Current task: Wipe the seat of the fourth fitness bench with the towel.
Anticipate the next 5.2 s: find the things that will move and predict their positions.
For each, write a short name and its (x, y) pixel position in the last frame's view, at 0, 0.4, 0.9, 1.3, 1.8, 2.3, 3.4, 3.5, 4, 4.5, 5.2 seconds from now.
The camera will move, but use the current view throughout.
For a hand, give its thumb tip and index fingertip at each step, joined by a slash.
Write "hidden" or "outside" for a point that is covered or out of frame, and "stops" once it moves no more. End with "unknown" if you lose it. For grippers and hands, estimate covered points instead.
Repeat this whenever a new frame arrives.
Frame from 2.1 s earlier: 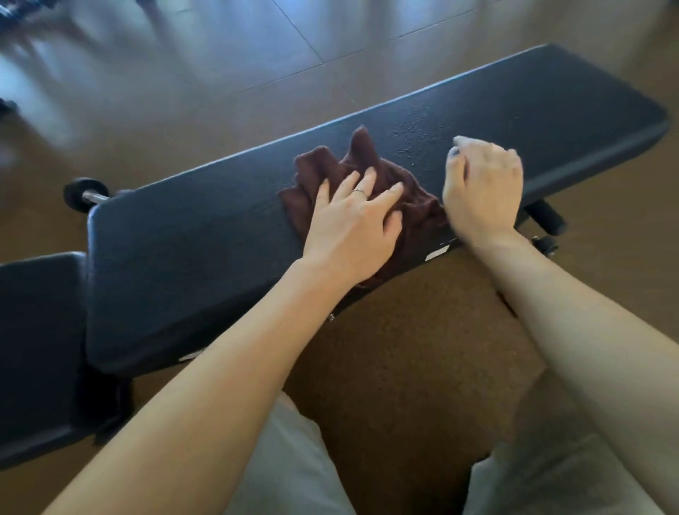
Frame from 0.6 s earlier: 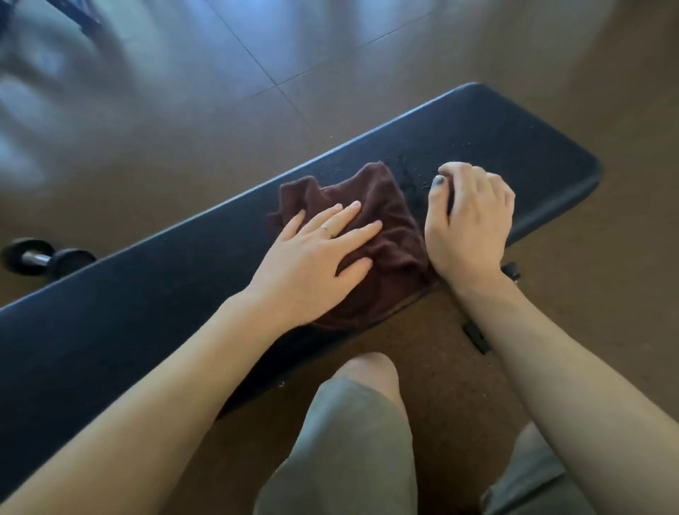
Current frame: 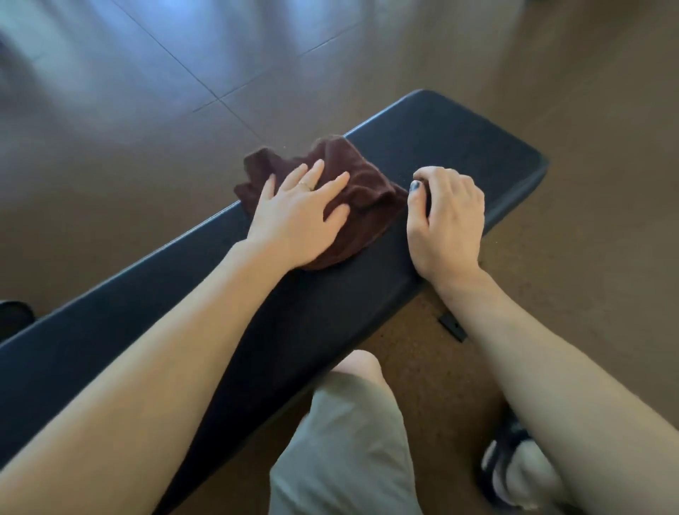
dark brown towel: (321, 202) (345, 178) (283, 228) (403, 199) (459, 184) (476, 181) (434, 126) (455, 143) (438, 114) (315, 192) (419, 212)
left hand: (346, 205)/(346, 175) (368, 172)/(368, 147) (304, 218)/(297, 190) (427, 216)/(431, 183) (501, 204)/(494, 160) (509, 208)/(517, 160) (463, 116)/(466, 100) (482, 141)/(492, 123) (451, 92)/(449, 90) (310, 173)/(303, 152) (447, 228)/(456, 198)
right hand: (420, 182)/(415, 180) (459, 173)/(449, 173) (463, 170)/(448, 174) (532, 159)/(526, 145) (553, 149)/(543, 142) (571, 157)/(536, 148) (545, 151)/(552, 156) (549, 152)/(551, 155) (543, 152)/(548, 157) (541, 157)/(549, 156) (545, 158)/(551, 158)

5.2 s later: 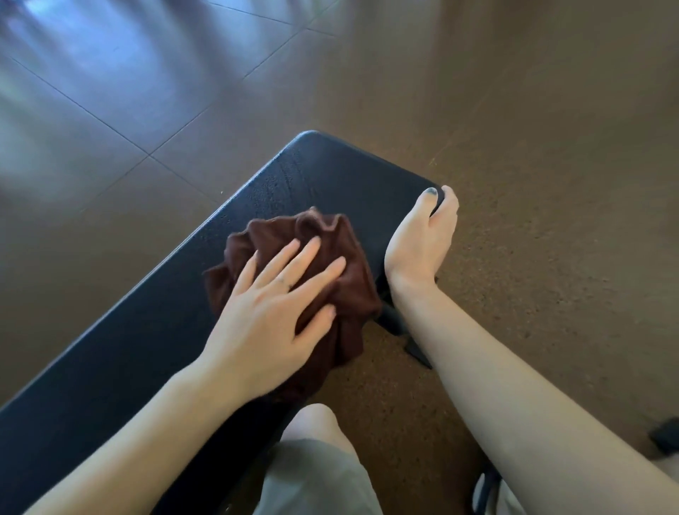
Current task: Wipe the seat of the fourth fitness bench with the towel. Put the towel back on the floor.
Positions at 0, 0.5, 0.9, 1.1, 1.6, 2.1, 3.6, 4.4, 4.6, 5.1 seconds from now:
dark brown towel: (297, 292) (349, 192) (251, 214) (295, 175) (436, 187) hidden hidden hidden hidden hidden
left hand: (330, 306)/(342, 263) (371, 175)/(382, 154) (239, 193)/(236, 194) (288, 146)/(289, 149) (479, 143)/(464, 173) unknown
right hand: (435, 193)/(449, 185) (437, 194)/(447, 186) (433, 190)/(447, 182) (431, 186)/(447, 181) (531, 75)/(522, 98) unknown

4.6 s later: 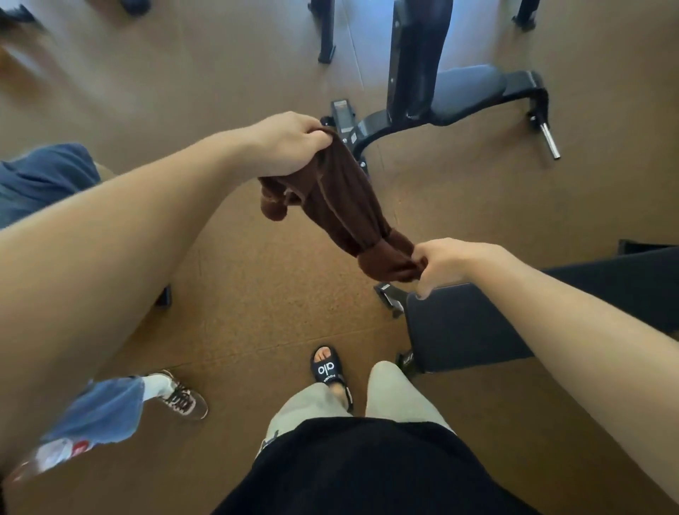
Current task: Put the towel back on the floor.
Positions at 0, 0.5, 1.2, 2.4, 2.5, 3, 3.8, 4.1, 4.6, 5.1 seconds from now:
dark brown towel: (342, 207) (339, 110) (372, 4) outside outside outside outside outside outside outside
left hand: (332, 131)/(331, 146) (369, 54)/(362, 68) outside outside outside outside outside outside outside outside
right hand: (422, 294)/(415, 263) (366, 144)/(366, 135) outside/(388, 20) outside outside outside outside outside outside outside

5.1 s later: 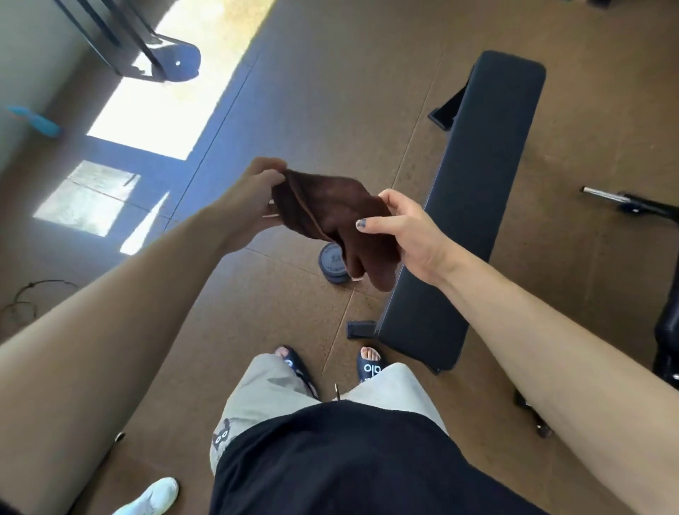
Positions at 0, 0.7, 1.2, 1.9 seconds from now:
dark brown towel: (342, 221) (282, 183) (318, 203) (336, 261)
left hand: (285, 184)/(292, 171) (270, 186)/(276, 176) (307, 208)/(308, 196) (326, 243)/(331, 246)
right hand: (358, 224)/(365, 217) (280, 188)/(289, 159) (310, 212)/(321, 184) (343, 253)/(342, 251)

